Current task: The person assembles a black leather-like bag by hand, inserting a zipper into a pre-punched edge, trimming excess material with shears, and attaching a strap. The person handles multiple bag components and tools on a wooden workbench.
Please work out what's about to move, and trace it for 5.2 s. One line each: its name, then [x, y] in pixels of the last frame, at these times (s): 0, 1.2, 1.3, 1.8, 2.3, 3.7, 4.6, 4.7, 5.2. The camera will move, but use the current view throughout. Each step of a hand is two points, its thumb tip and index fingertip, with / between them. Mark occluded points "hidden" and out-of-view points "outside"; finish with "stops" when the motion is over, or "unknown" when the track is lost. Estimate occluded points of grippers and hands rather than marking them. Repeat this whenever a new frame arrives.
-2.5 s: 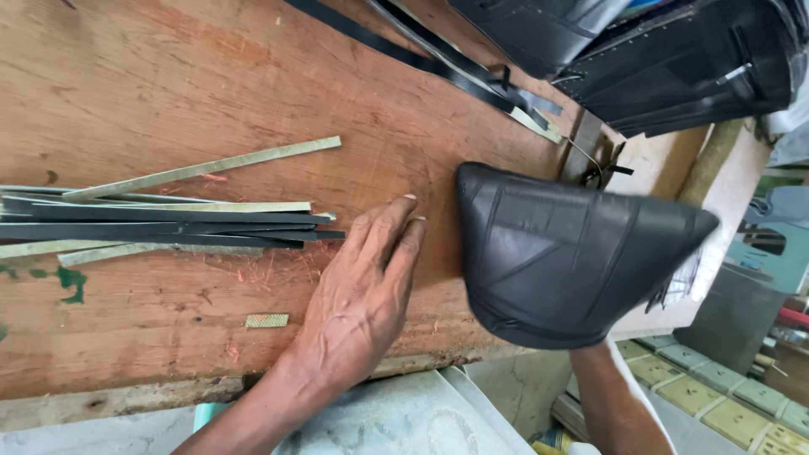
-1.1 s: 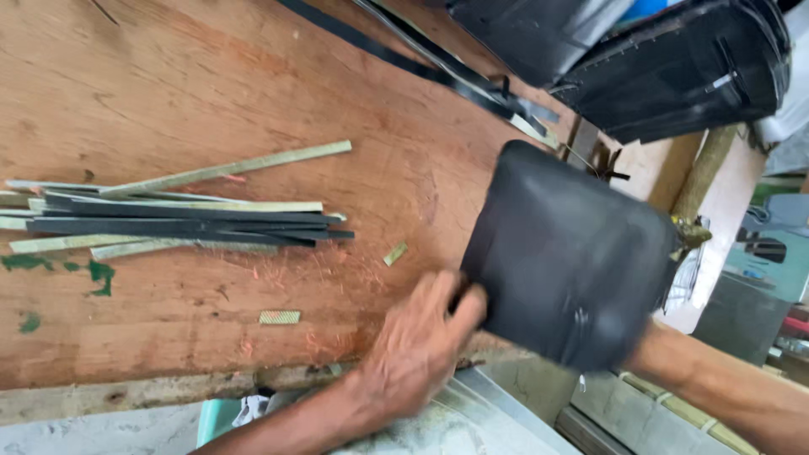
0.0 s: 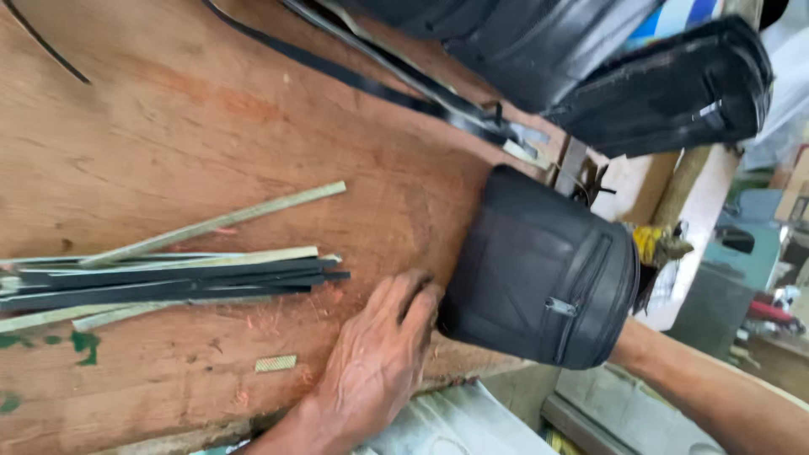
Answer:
black zippered pouch with red lining: [537, 268] [548, 263] [544, 264] [545, 265] [553, 283] [540, 275] [520, 274] [526, 275] [536, 297]
left hand: [426, 328]/[439, 283] [411, 340]/[439, 275] [410, 337]/[440, 275] [415, 333]/[440, 267] [414, 340]/[445, 267] [408, 338]/[435, 274] [563, 298]/[508, 155] [588, 304]/[555, 156] [621, 344]/[627, 194]
right hand: [541, 315]/[525, 276] [555, 293]/[541, 248] [551, 295]/[538, 250] [555, 304]/[545, 254] [557, 275]/[535, 251] [556, 287]/[525, 269] [521, 262]/[504, 226] [521, 265]/[506, 226] [495, 290]/[493, 243]

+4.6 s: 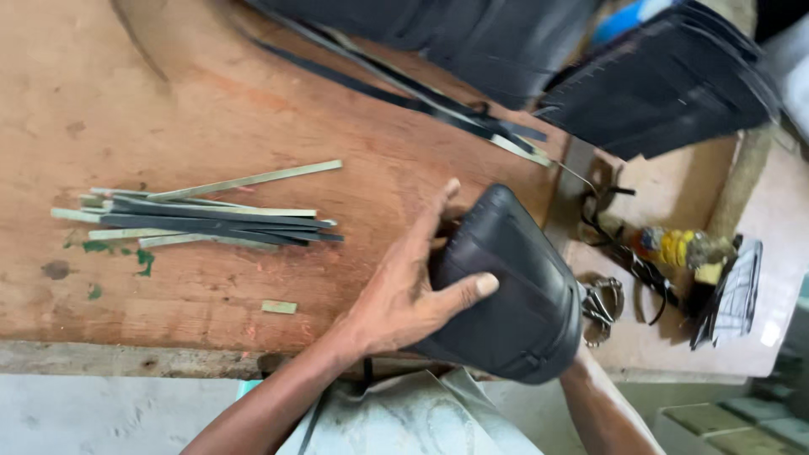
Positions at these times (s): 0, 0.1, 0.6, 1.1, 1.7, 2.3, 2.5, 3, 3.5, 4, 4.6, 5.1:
black zippered pouch with red lining: [503, 288] [506, 289] [516, 309] [496, 304] [516, 310] [568, 323] [578, 332] [607, 331] [527, 255] [547, 280] [534, 252] [533, 269]
left hand: [487, 286]/[448, 181] [508, 291]/[475, 177] [547, 329]/[536, 200] [553, 291]/[539, 200] [571, 296]/[557, 215] [546, 270]/[522, 196] [559, 275]/[527, 199] [585, 318]/[541, 194] [515, 217]/[482, 179] [524, 230]/[534, 192] [468, 168]/[508, 163] [532, 235]/[514, 162]
right hand: [527, 287]/[514, 256] [526, 289]/[515, 255] [501, 313]/[502, 270] [478, 305]/[465, 276] [496, 297]/[476, 281] [606, 262]/[639, 239] [639, 251]/[653, 241] [664, 277]/[643, 235] [499, 302]/[475, 302] [512, 261]/[490, 256] [509, 237]/[490, 231] [498, 248]/[481, 244]

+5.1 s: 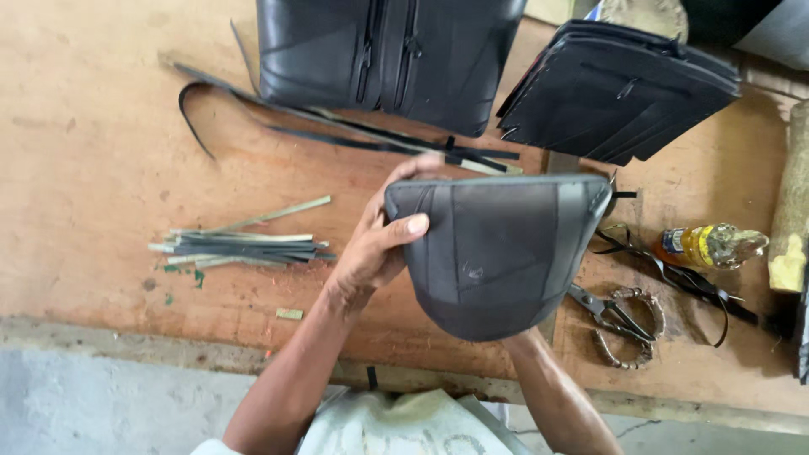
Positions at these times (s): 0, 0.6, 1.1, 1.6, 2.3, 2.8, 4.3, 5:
black zippered pouch with red lining: [493, 253] [505, 253] [508, 247] [486, 255] [456, 249] [456, 192] [444, 234] [438, 249]
left hand: [422, 211]/[433, 159] [451, 242]/[460, 193] [444, 260]/[466, 200] [470, 273]/[475, 175] [412, 205]/[431, 209] [371, 173]/[403, 176] [439, 266]/[389, 219] [433, 258]/[427, 217]
right hand: [478, 242]/[470, 242] [487, 251]/[479, 250] [486, 249]/[480, 248] [488, 242]/[483, 240] [530, 251]/[575, 184] [506, 222]/[528, 156] [479, 299]/[469, 184] [463, 259]/[466, 221]

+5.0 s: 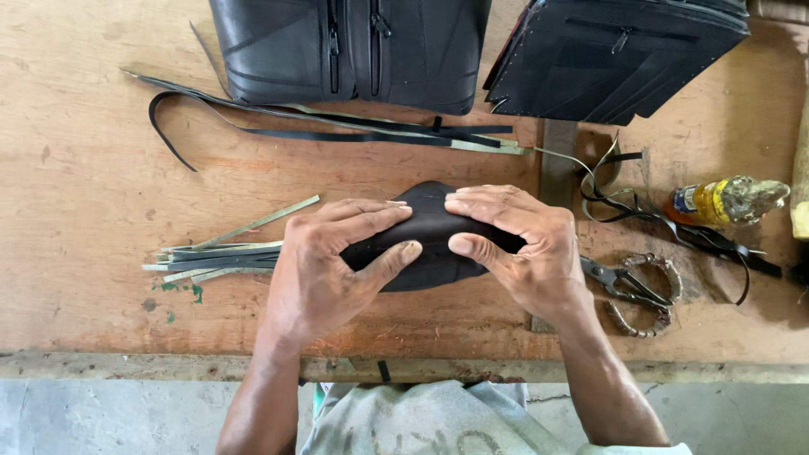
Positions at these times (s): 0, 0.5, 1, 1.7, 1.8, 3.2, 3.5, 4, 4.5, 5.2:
black zippered pouch with red lining: [432, 236] [427, 180] [502, 113] [311, 43] [308, 47] [290, 79] stops
bunch of long black strips: [322, 123] [322, 123] [322, 123] [273, 157] [273, 159] [286, 177] [286, 179] [282, 179] [299, 202] [301, 196]
left hand: [418, 251]/[408, 207] [361, 220]/[353, 176] [403, 207]/[385, 141] [301, 180]/[334, 149] [299, 190]/[332, 162] [234, 200]/[236, 171] [183, 179]/[183, 170] [201, 163]/[204, 142] [276, 213]/[288, 168] [239, 184]/[235, 161]
right hand: [452, 248]/[453, 207] [534, 267]/[509, 139] [534, 208]/[594, 113] [367, 120]/outside [360, 122]/[384, 7] [421, 184]/[423, 166] [426, 182]/[429, 164] [431, 144]/[417, 122] [433, 224]/[425, 219] [401, 186]/[391, 165]

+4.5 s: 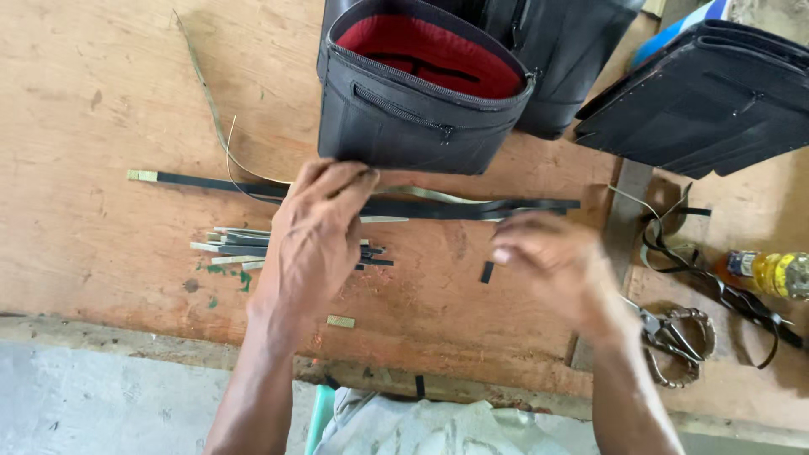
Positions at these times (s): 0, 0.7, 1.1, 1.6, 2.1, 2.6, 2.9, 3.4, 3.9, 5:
bunch of long black strips: [373, 202] [365, 194] [339, 184] [343, 183] [348, 183] [357, 172] stops
flat unstitched black pouch with punched edges: [702, 104] [702, 104] [702, 104] [702, 104] [702, 104] [702, 104] [699, 104] outside [655, 146] [561, 182]
single thin strip, pale on one side and black on the other: [373, 219] [373, 219] [373, 219] [344, 222] [336, 198] stops
left hand: [350, 209]/[376, 167] [308, 169]/[307, 144] [281, 209]/[299, 166] [384, 254]/[380, 230] [464, 231]/[475, 206] [660, 147]/[783, 71] [654, 172]/[750, 117] [622, 127]/[768, 59] [597, 189]/[588, 169] [547, 237]/[533, 197]
right hand: [497, 249]/[491, 244] [470, 204]/[468, 182] [486, 214]/[495, 181] [486, 214]/[491, 187] [515, 206]/[530, 177] outside [728, 62]/[761, 17] outside outside [722, 307]/[730, 310]

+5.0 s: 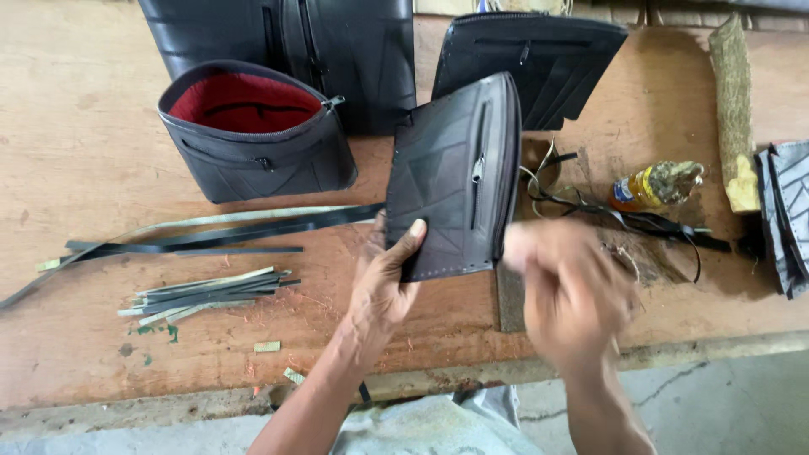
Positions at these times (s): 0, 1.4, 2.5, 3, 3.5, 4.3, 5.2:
flat unstitched black pouch with punched edges: [453, 181] [474, 266] [464, 283] [434, 307] [400, 291] [453, 268] [453, 268]
left hand: [419, 228]/[410, 201] [435, 310]/[417, 320] [415, 286]/[438, 274] [405, 287]/[428, 272] [384, 261]/[405, 244] [317, 98]/[311, 67] outside
right hand: [522, 231]/[521, 231] [510, 249]/[529, 215] [414, 249]/[396, 232] [413, 255]/[385, 227] [466, 306]/[436, 258] [436, 120]/[433, 63] outside

